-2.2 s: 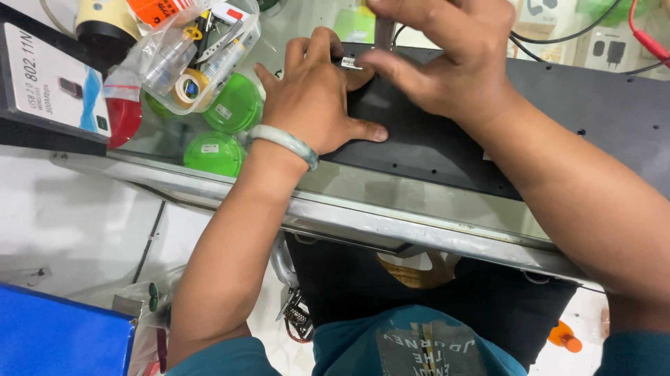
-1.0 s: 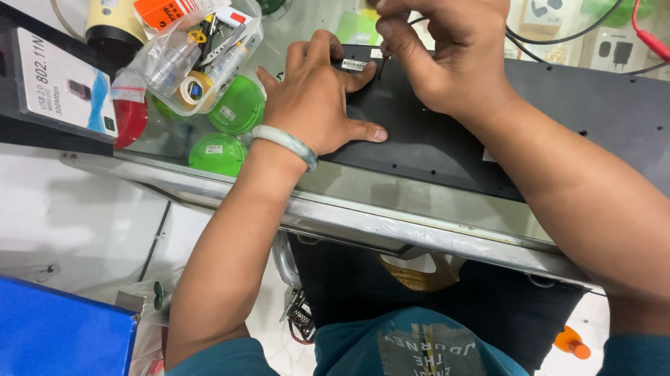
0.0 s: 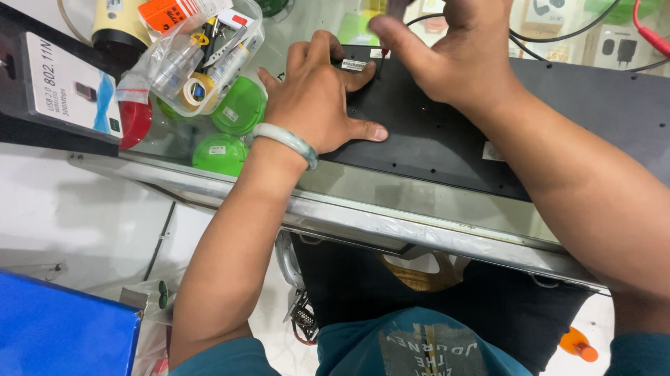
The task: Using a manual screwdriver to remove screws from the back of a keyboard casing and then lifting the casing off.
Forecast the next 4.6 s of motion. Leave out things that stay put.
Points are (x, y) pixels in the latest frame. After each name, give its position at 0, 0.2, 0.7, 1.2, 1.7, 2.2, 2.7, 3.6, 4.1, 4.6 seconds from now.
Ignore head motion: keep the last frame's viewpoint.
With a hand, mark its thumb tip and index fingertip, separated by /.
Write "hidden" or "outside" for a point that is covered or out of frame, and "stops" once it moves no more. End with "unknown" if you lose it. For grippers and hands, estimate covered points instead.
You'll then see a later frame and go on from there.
clear-handled screwdriver with red collar: (385, 29) (385, 26) (392, 20) (411, 18) hidden hidden hidden hidden hidden hidden

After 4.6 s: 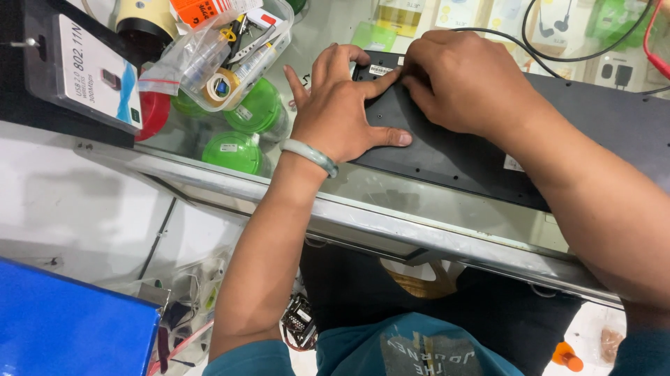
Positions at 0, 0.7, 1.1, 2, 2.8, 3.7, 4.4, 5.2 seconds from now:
clear-handled screwdriver with red collar: hidden hidden hidden (399, 85) (385, 94) (406, 83) (392, 79) (395, 70)
left hand: (409, 143)/(401, 76) (409, 137)/(397, 85) (415, 140)/(387, 84) (414, 134)/(379, 74) (415, 135)/(381, 71) (411, 192)/(387, 127) (405, 174)/(383, 130) (408, 171)/(385, 128)
right hand: (416, 82)/(421, 72) (367, 49)/(362, 48) (329, 56)/(319, 44) (419, 30)/(412, 41) (385, 96)/(371, 76) (407, 77)/(402, 33) (373, 78)/(393, 56) (392, 53)/(405, 52)

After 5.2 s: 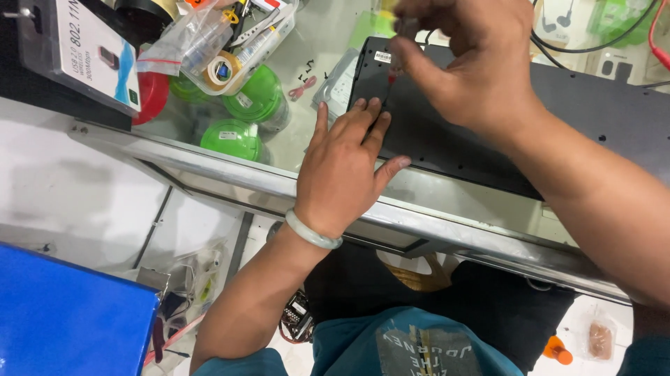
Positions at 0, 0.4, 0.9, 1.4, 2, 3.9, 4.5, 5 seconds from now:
clear-handled screwdriver with red collar: (398, 54) (392, 54) (394, 51) (441, 17) (492, 41) hidden hidden hidden
left hand: (407, 159)/(385, 116) (405, 159)/(385, 117) (404, 158)/(385, 117) (403, 158)/(385, 118) (402, 159)/(384, 119) (393, 160)/(383, 117) (378, 155)/(376, 143) (407, 79)/(394, 57)
right hand: (395, 37)/(409, 35) (381, 46)/(391, 17) (416, 51)/(399, 22) (431, 35)/(420, 30) (384, 95)/(404, 103) unknown

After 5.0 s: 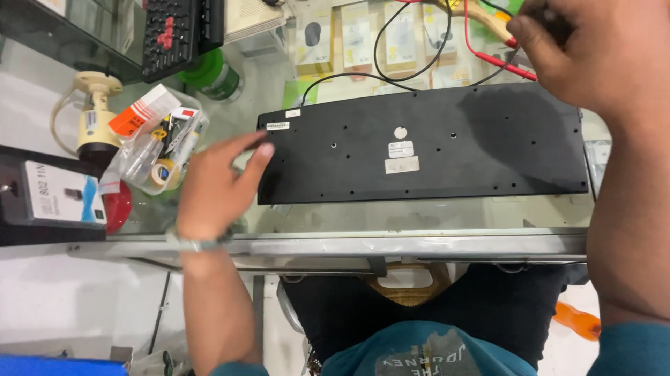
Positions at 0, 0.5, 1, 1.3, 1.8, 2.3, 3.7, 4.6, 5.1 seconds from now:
clear-handled screwdriver with red collar: hidden (543, 39) (450, 59) (415, 86) (412, 88) (409, 86) (403, 74) (427, 65) (399, 91)
left hand: (269, 149)/(267, 133) (316, 100)/(324, 86) (375, 166)/(386, 135) (380, 181)/(393, 141) (380, 181)/(393, 141) (379, 180)/(392, 139) (397, 178)/(396, 142) (394, 171)/(395, 143) (394, 171)/(396, 142)
right hand: (521, 25)/(532, 35) (517, 43)/(517, 27) (436, 66)/(446, 45) (406, 92)/(416, 67) (400, 95)/(415, 73) (398, 96)/(409, 56) (406, 81)/(423, 48) (421, 56)/(445, 35) (401, 85)/(395, 77)

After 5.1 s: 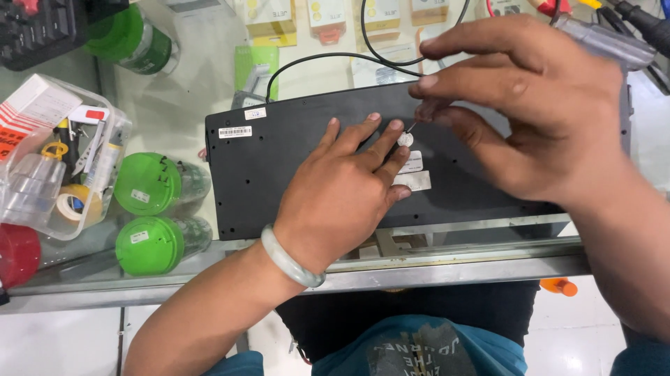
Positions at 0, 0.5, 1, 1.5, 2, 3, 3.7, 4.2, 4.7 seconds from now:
right hand: (435, 97)/(426, 84) (432, 97)/(443, 68) (438, 93)/(451, 62) (439, 97)/(445, 74) (442, 96)/(449, 74) (439, 108)/(435, 86) (438, 102)/(447, 75) (437, 111)/(444, 80) (441, 99)/(448, 72)

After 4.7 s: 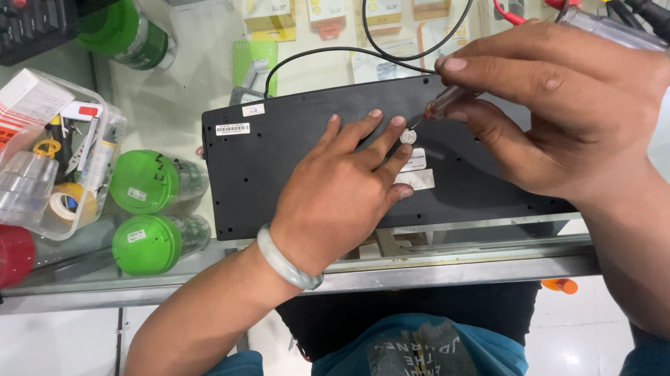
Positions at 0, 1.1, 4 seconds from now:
clear-handled screwdriver with red collar: (445, 101) (468, 76) hidden
left hand: (406, 189)/(406, 148) (405, 190)/(407, 149) (170, 64)/(183, 49)
right hand: (444, 95)/(452, 67) (470, 64)/(482, 25) unknown

